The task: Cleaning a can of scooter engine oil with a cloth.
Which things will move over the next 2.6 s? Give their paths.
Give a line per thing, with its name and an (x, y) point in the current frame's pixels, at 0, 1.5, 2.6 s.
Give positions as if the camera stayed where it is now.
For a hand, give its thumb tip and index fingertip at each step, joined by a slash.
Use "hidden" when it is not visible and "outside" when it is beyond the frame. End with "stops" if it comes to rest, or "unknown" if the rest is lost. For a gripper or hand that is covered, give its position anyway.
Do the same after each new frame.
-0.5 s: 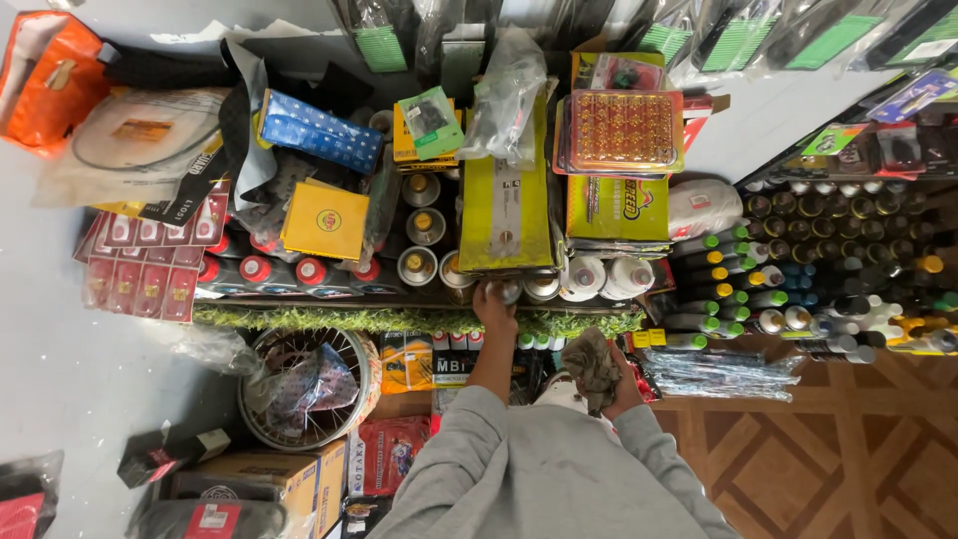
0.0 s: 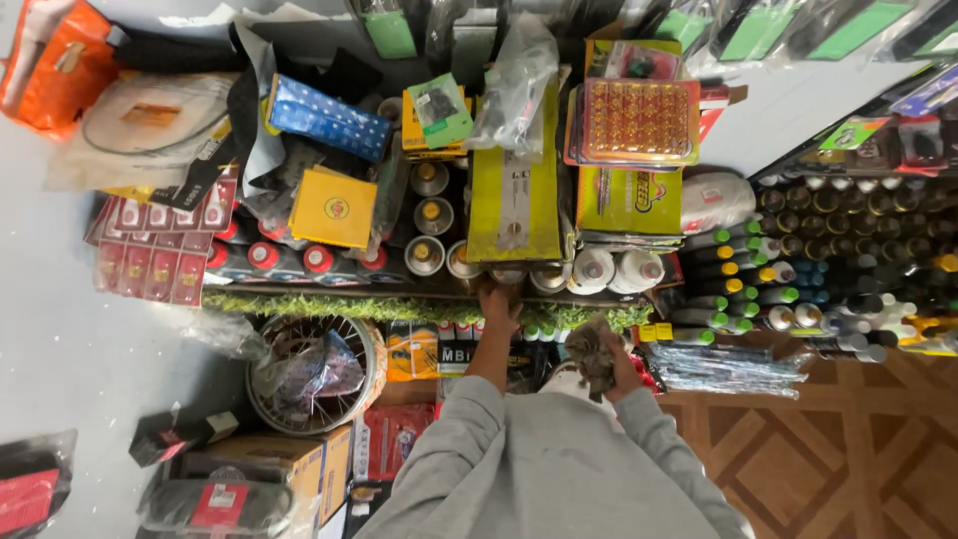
grey-brown cleaning cloth: (590, 353) (561, 275) (568, 282)
left hand: (508, 275)/(489, 275) (492, 320)/(494, 321) (527, 278)/(512, 270)
right hand: (603, 324)/(586, 332) (534, 264)/(571, 257) (548, 279)/(570, 270)

